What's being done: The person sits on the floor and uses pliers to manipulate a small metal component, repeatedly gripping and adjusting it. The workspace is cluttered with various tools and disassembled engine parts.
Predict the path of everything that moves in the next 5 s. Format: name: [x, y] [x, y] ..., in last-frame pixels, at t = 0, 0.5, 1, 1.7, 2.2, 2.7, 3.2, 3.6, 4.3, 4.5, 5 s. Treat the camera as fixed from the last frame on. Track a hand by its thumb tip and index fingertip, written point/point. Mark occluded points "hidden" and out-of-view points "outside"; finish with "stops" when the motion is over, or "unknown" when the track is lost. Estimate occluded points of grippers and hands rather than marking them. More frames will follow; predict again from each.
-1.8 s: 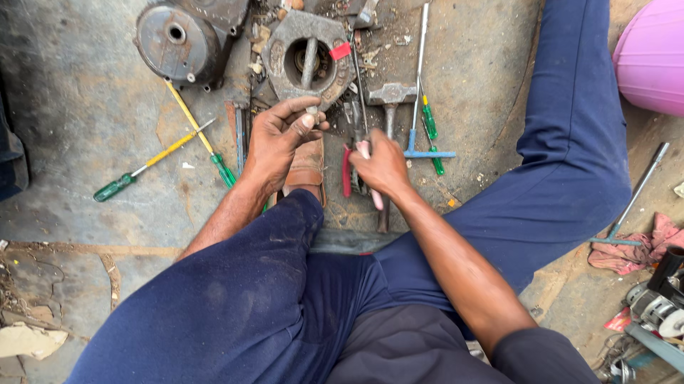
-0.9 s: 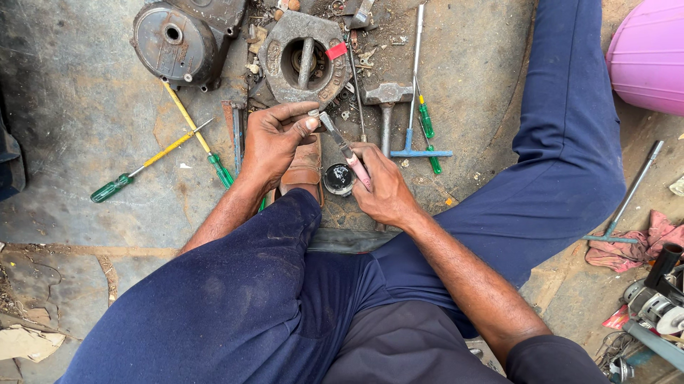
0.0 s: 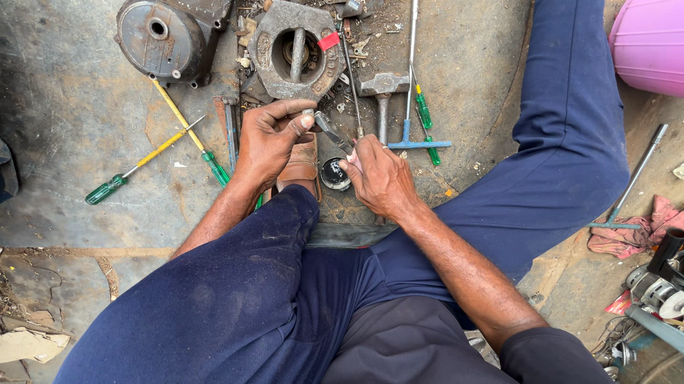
pliers with red and pink handles: [346, 148] [342, 144] [339, 144] [387, 141] [358, 155] [352, 160] [354, 162] [349, 173] [343, 174] [355, 165] [357, 190]
small silver cylindrical metal component: [309, 113] [306, 104] [306, 102] [301, 102] [297, 103] [305, 113] [311, 119] [312, 122] [311, 122] [317, 136] hidden
left hand: [312, 120]/[315, 106] [311, 109]/[312, 97] [309, 106]/[310, 93] [233, 74]/[233, 63] [300, 114]/[304, 92] [305, 121]/[313, 99] [313, 129]/[318, 106] [312, 126]/[318, 114] [307, 124]/[315, 111] [313, 135]/[322, 125] [327, 146]/[300, 146]
right hand: [343, 164]/[358, 154] [332, 163]/[360, 132] [326, 162]/[350, 130] [369, 148]/[373, 138] [358, 190]/[346, 173] [355, 190]/[345, 175] [350, 188]/[355, 184] [336, 187]/[339, 188] [330, 189]/[336, 200] [350, 178]/[362, 175] [346, 208]/[355, 214]

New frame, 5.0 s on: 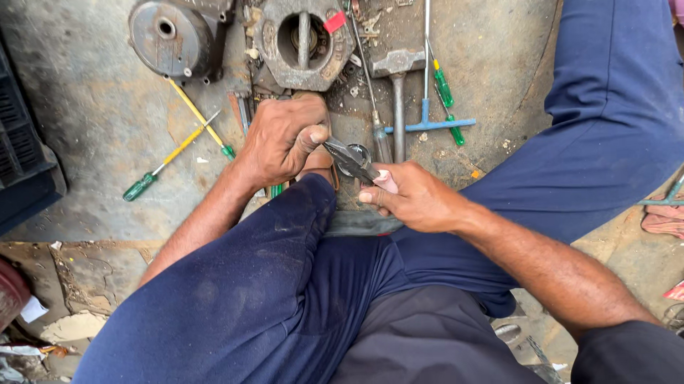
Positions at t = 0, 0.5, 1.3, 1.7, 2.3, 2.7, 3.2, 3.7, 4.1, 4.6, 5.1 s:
pliers with red and pink handles: [371, 175] [379, 182] [373, 184] [376, 189] [374, 179] [379, 164] [380, 164] [374, 170] [382, 160] [380, 158] [381, 143]
small silver cylindrical metal component: hidden hidden hidden hidden [335, 144] [342, 133] [341, 131] [338, 135] [339, 132] [338, 129] [333, 128]
left hand: [328, 131]/[305, 132] [328, 134]/[318, 150] [335, 132]/[309, 138] [347, 151]/[321, 151] [347, 154]/[339, 132] [337, 139]/[348, 118] [342, 137]/[351, 119] [342, 141]/[344, 121] [336, 131]/[347, 117] [342, 130]/[346, 113] [345, 142]/[342, 116]
right hand: [359, 195]/[370, 200] [373, 208]/[377, 208] [368, 206]/[362, 207] [358, 215]/[368, 215] [355, 201]/[366, 196] [363, 183]/[373, 177] [362, 183]/[371, 176] [356, 191]/[365, 189] [366, 176]/[380, 165] [367, 172]/[375, 156] [398, 156]/[392, 132]

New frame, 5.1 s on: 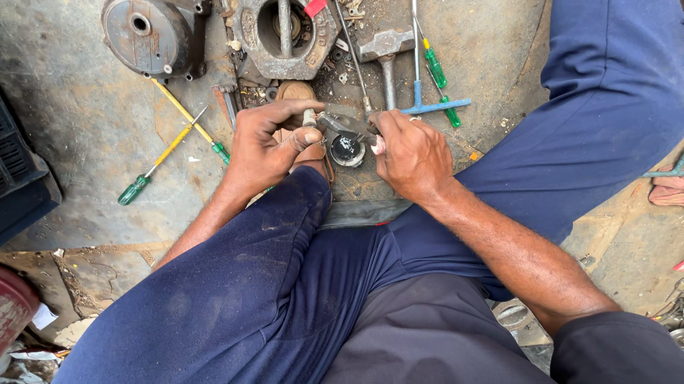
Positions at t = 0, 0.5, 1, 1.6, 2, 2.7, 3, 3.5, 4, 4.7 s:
pliers with red and pink handles: [364, 131] [358, 135] [369, 126] [358, 145] [361, 142] [364, 145] [365, 146] [362, 142] [391, 136] [361, 156]
small silver cylindrical metal component: [309, 118] [303, 119] [299, 117] [307, 121] [308, 122] [311, 128] [311, 133] [308, 129] [282, 124] [310, 138]
left hand: [322, 133]/[319, 105] [317, 126]/[307, 109] [312, 129]/[303, 106] [316, 140]/[315, 98] [316, 140]/[315, 101] [320, 146]/[315, 112] [324, 149]/[318, 119] [318, 140]/[311, 115] [289, 135]/[288, 112] [313, 151]/[314, 126]
right hand: [383, 144]/[375, 119] [376, 146]/[369, 118] [391, 132]/[380, 101] [356, 163]/[355, 135] [363, 156]/[359, 129] [365, 159]/[367, 131] [367, 156]/[366, 132] [379, 151]/[369, 123] [385, 156]/[388, 134] [365, 172]/[356, 145]

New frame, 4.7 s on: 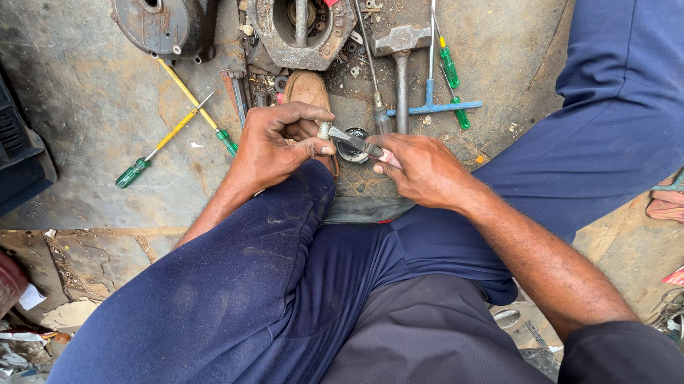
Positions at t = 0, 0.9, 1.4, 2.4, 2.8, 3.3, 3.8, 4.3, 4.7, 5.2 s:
pliers with red and pink handles: [374, 151] [377, 165] [378, 179] [395, 201] [392, 215] [397, 213] [440, 196] [404, 187] [388, 170] [381, 168]
small silver cylindrical metal component: [324, 130] [328, 144] [331, 153] [342, 173] [336, 170] [329, 167] [321, 163] [336, 128] [338, 126] [341, 132]
left hand: [327, 144]/[329, 118] [343, 149]/[320, 154] [341, 159]/[321, 152] [351, 183]/[343, 167] [351, 191]/[334, 180] [353, 196]/[329, 183] [316, 159]/[303, 166] [333, 138]/[349, 114] [329, 129]/[340, 118] [334, 138]/[327, 133]
right hand: [377, 168]/[370, 140] [373, 179]/[381, 157] [364, 198]/[380, 188] [386, 225]/[405, 216] [379, 243]/[391, 246] [392, 244]/[405, 239] [430, 218]/[440, 213] [388, 210]/[389, 211] [386, 197]/[372, 182] [380, 193]/[368, 179]

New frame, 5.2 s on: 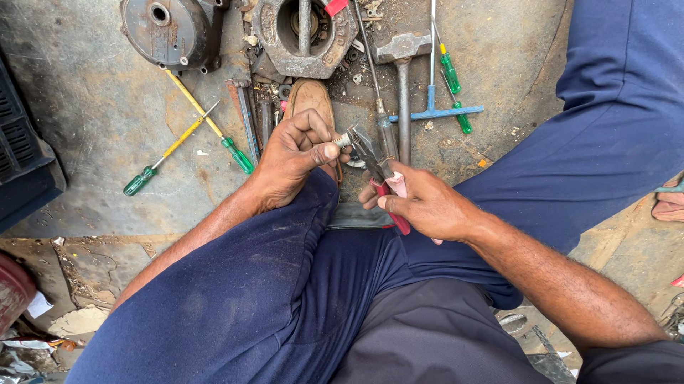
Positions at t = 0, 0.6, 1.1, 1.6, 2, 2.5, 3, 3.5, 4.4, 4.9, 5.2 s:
pliers with red and pink handles: [383, 175] [384, 174] [376, 184] [375, 185] [381, 187] [387, 186] [392, 194] [389, 168] [400, 164] [387, 177] [404, 177]
small silver cylindrical metal component: [342, 141] [337, 135] [337, 129] [340, 133] [344, 138] [350, 148] [348, 170] [340, 147] [340, 165] [334, 165] [341, 189]
left hand: [335, 147]/[328, 141] [328, 135]/[341, 128] [329, 133]/[346, 121] [330, 136]/[343, 123] [340, 140]/[350, 124] [341, 151]/[356, 137] [346, 177]/[354, 161] [347, 165]/[346, 133] [355, 188]/[330, 155] [357, 179]/[332, 152] [354, 202]/[328, 169]
right hand: [382, 201]/[370, 186] [384, 200]/[371, 180] [380, 215]/[362, 199] [373, 212]/[359, 203] [370, 209]/[368, 209] [372, 200]/[381, 206] [382, 213]/[392, 209] [391, 175]/[403, 170] [416, 165]/[411, 139] [395, 185]/[389, 154] [425, 175]/[418, 155]

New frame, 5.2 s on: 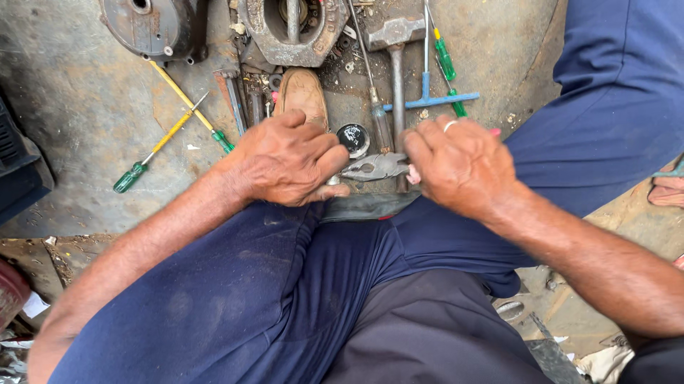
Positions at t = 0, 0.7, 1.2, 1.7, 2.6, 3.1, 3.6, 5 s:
pliers with red and pink handles: [398, 165] [393, 158] [394, 162] [393, 162] [390, 176] [392, 177] [398, 191] [385, 172]
small silver cylindrical metal component: [333, 179] [319, 133] [314, 130] [319, 130] [336, 149] [340, 156] [343, 169] [331, 138]
left hand: [347, 193]/[320, 159] [300, 136]/[333, 153] [293, 123]/[354, 133] [324, 142]/[339, 106] [344, 170]/[345, 137] [347, 176]/[350, 139] [347, 195]/[340, 158] [334, 146]/[346, 134]
right hand: [419, 163]/[412, 142] [383, 174]/[384, 149] [379, 184]/[381, 172] [380, 184]/[383, 182] [387, 200]/[386, 189] [387, 194]/[387, 177] [390, 209]/[400, 199] [380, 197]/[387, 189]

